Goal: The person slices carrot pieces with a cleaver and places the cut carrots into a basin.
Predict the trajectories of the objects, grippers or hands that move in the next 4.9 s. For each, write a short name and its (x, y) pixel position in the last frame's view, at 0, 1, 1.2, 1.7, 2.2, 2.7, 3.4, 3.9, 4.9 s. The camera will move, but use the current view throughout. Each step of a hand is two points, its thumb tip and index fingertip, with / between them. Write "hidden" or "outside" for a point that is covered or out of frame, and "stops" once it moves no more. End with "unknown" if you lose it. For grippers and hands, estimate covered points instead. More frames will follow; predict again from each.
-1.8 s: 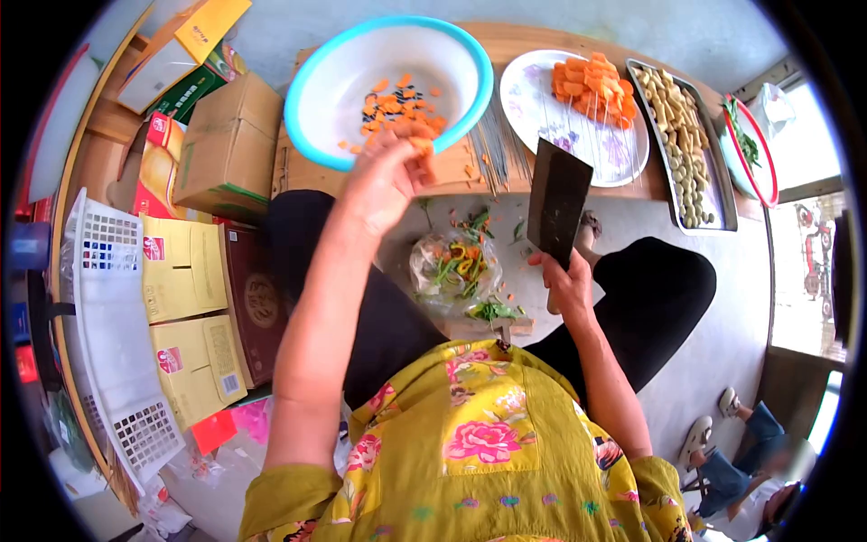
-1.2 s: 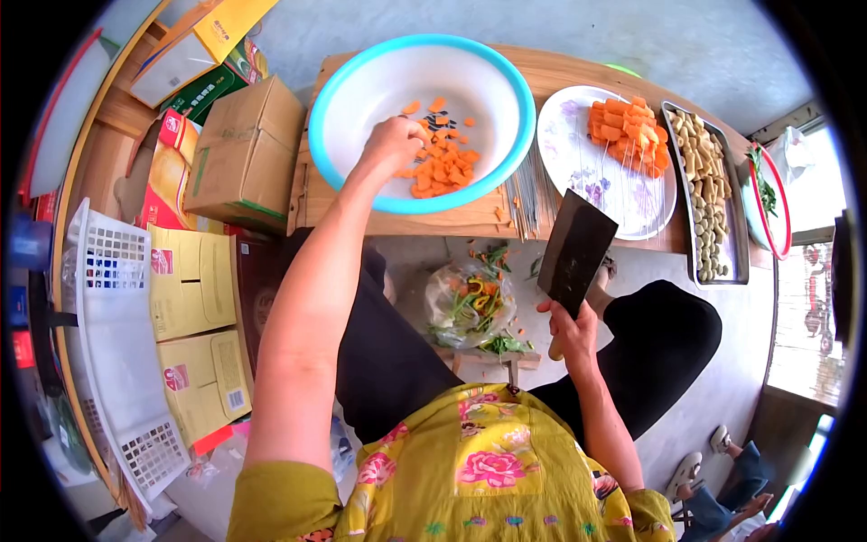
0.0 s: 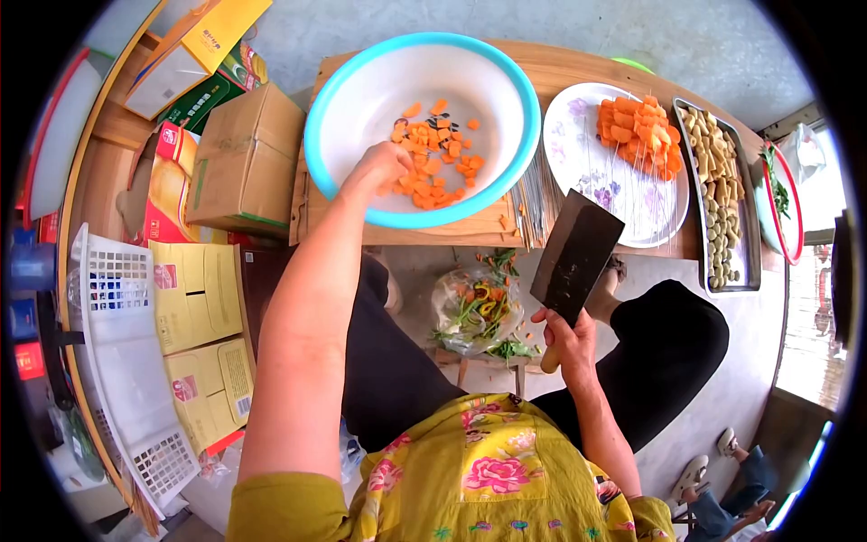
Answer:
cleaver with wooden handle: (576, 260) (571, 262) (564, 270) (525, 314) (529, 318) (533, 317) (555, 299) (553, 293) (555, 292)
orange carrot piece: hidden (430, 135) (470, 175) (516, 269) (523, 270) (517, 287) (497, 293) (495, 291) (481, 298)
left hand: (400, 169)/(407, 158) (423, 142)/(423, 137) (456, 179)/(461, 173) (494, 272)/(512, 266) (499, 279)/(519, 270) (501, 295)/(514, 289) (490, 300)/(498, 290) (498, 294)/(498, 286) (475, 299)/(475, 303)
right hand: (550, 313)/(544, 314) (551, 314)/(543, 317) (563, 322)/(558, 300) (569, 343)/(563, 306) (571, 344)/(566, 310) (569, 345)/(562, 310) (558, 346)/(556, 320) (560, 350)/(560, 322) (560, 352)/(561, 331)

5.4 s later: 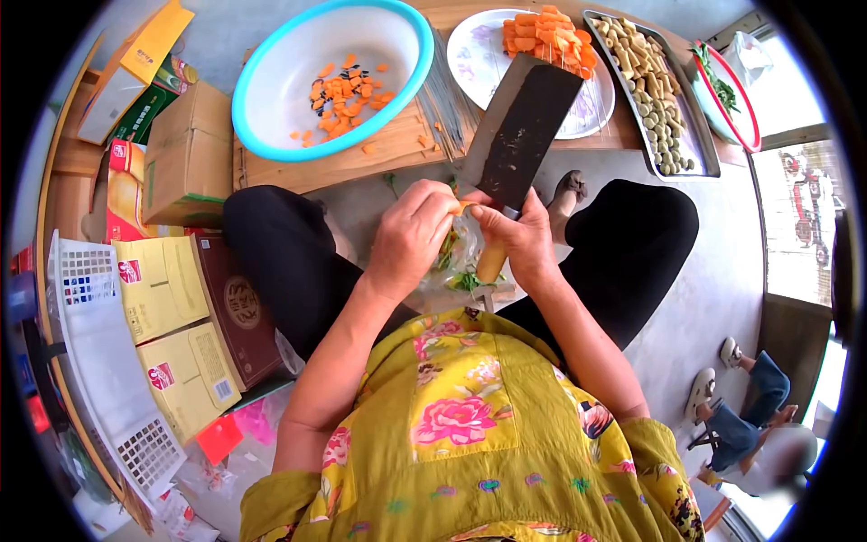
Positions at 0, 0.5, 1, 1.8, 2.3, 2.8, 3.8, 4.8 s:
cleaver with wooden handle: (519, 137) (509, 131) (531, 102) (484, 95) (472, 95) (479, 96) (485, 96) (477, 96)
orange carrot piece: (462, 206) (419, 178) hidden hidden hidden hidden hidden hidden
left hand: (447, 213)/(452, 209) (413, 183)/(412, 178) (306, 102)/(311, 94) (323, 127)/(317, 116) (344, 98)/(344, 91) (324, 110)/(334, 109) (335, 114)/(336, 103) (353, 69)/(355, 68)
right hand: (477, 207)/(485, 193) (497, 200)/(492, 190) (523, 166)/(516, 169) (479, 153)/(477, 157) (468, 151)/(465, 155) (474, 151)/(472, 156) stops

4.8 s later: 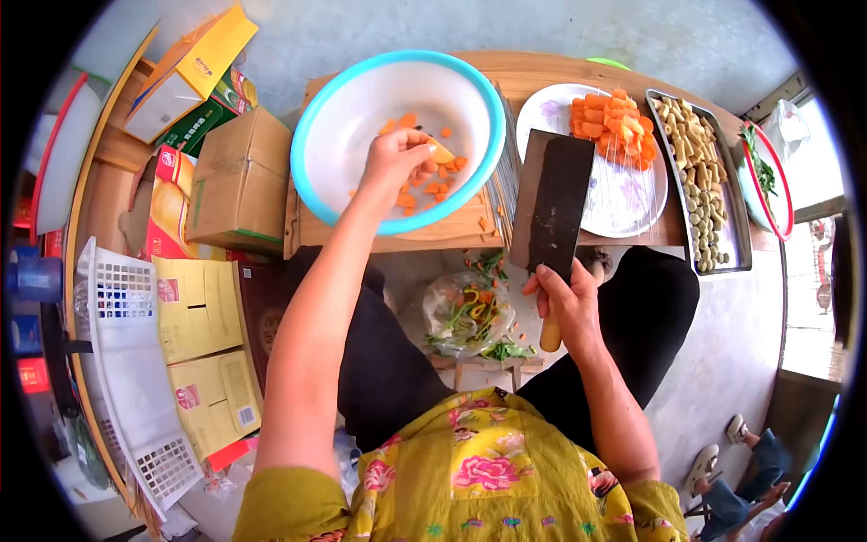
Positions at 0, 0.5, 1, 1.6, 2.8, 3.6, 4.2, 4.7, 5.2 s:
cleaver with wooden handle: (551, 209) (572, 213) (575, 203) (569, 203) (561, 209) (486, 295) (485, 294) (489, 294) (549, 272)
orange carrot piece: (439, 152) (511, 265) (511, 262) (511, 267) (505, 270) (472, 256) (476, 248) (479, 250) (479, 272)
left hand: (429, 147)/(430, 145) (500, 280)/(501, 273) (502, 277)/(503, 268) (509, 276)/(503, 262) (505, 272)/(510, 267) (457, 257)/(464, 252) (440, 249)/(471, 245) (446, 254)/(476, 249) (473, 271)/(478, 269)
right hand: (543, 268)/(537, 268) (526, 271)/(534, 262) (520, 275)/(533, 255) (521, 276)/(533, 256) (516, 277)/(528, 263) (541, 324)/(535, 286) (545, 322)/(535, 282) (547, 320)/(539, 283) (565, 308)/(560, 277)

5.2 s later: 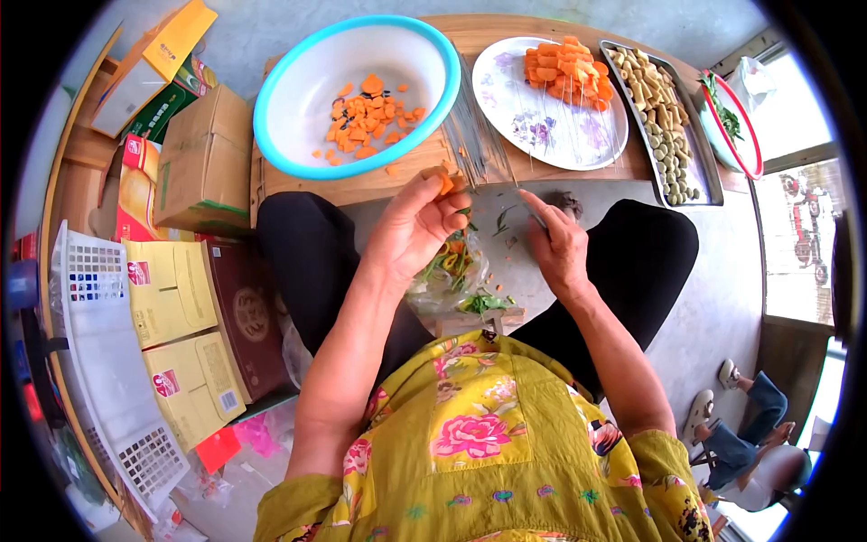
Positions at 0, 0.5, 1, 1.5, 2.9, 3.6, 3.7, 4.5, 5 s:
cleaver with wooden handle: (516, 190) (486, 204) (476, 220) (482, 219) (538, 150) (526, 140) (525, 139) (551, 131) (540, 127)
orange carrot piece: hidden hidden hidden hidden hidden hidden hidden (412, 116) (490, 187)
left hand: (438, 181)/(442, 180) (438, 183)/(447, 179) (439, 187)/(459, 180) (437, 186)/(458, 184) (350, 93)/(347, 90) (363, 146)/(365, 137) (361, 153)/(361, 145) (403, 117)/(404, 112) (481, 204)/(480, 192)
right hand: (537, 226)/(528, 192) (539, 237)/(523, 198) (537, 242)/(521, 200) (541, 244)/(525, 201) (534, 203)/(530, 213) (522, 195)/(521, 204) (522, 194)/(521, 203) (536, 184)/(536, 189) (501, 185)/(510, 178)

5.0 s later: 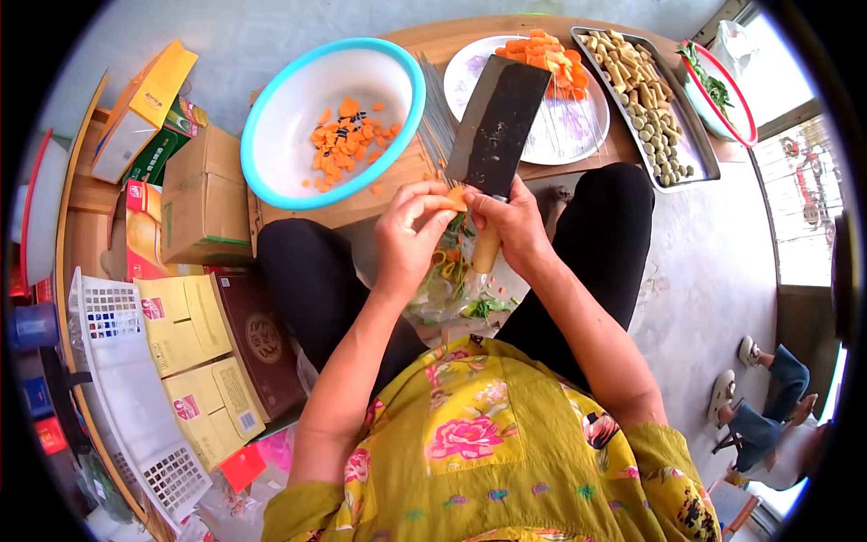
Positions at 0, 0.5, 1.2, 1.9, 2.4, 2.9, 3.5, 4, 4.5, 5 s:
cleaver with wooden handle: (499, 130) (492, 126) (491, 125) (483, 134) (489, 132) (433, 184) (411, 229) (411, 229) (428, 221) (492, 179)
orange carrot piece: (457, 198) (448, 196) (456, 203) (448, 209) (450, 204) (432, 192) (409, 179) (409, 179) (412, 180) (417, 190)
left hand: (450, 216)/(447, 204) (442, 204)/(433, 191) (451, 209)/(443, 198) (430, 194)/(430, 186) (449, 205)/(454, 205) (399, 184)/(410, 177) (370, 187)/(405, 171) (373, 188)/(407, 173) (380, 190)/(411, 181) (413, 197)/(417, 194)
right hand: (467, 194)/(476, 186) (459, 204)/(467, 186) (461, 206)/(470, 190) (460, 210)/(467, 193) (462, 205)/(471, 188) (482, 220)/(467, 177) (483, 233)/(454, 191) (483, 230)/(455, 191) (494, 231)/(465, 190) (515, 223)/(505, 192)

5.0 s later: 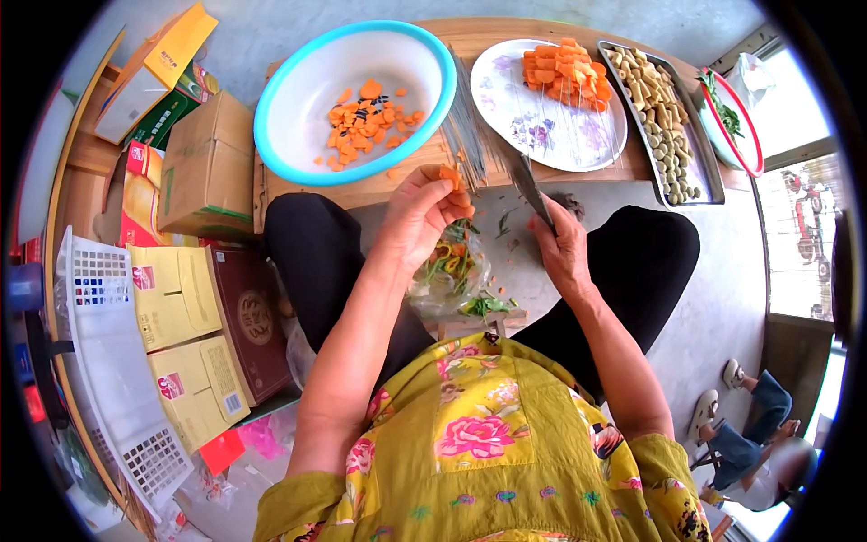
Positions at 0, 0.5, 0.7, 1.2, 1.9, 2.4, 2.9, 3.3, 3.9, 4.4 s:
cleaver with wooden handle: (520, 176) (476, 221) (477, 220) (489, 207) (503, 191) (539, 170) (537, 162) (514, 153) (512, 151) (543, 117)
orange carrot piece: (450, 178) (454, 173) (454, 173) (453, 173) (456, 186) (425, 177) hidden hidden hidden hidden
orange carrot piece: hidden hidden hidden hidden hidden hidden hidden hidden (368, 127) (467, 175)
left hand: (445, 183)/(449, 181) (448, 184)/(455, 178) (444, 181)/(454, 178) (445, 183)/(457, 182) (450, 191)/(460, 189) (421, 163)/(428, 163) (321, 96)/(321, 89) (357, 144)/(357, 132) (363, 123)/(364, 121) (458, 179)/(456, 170)

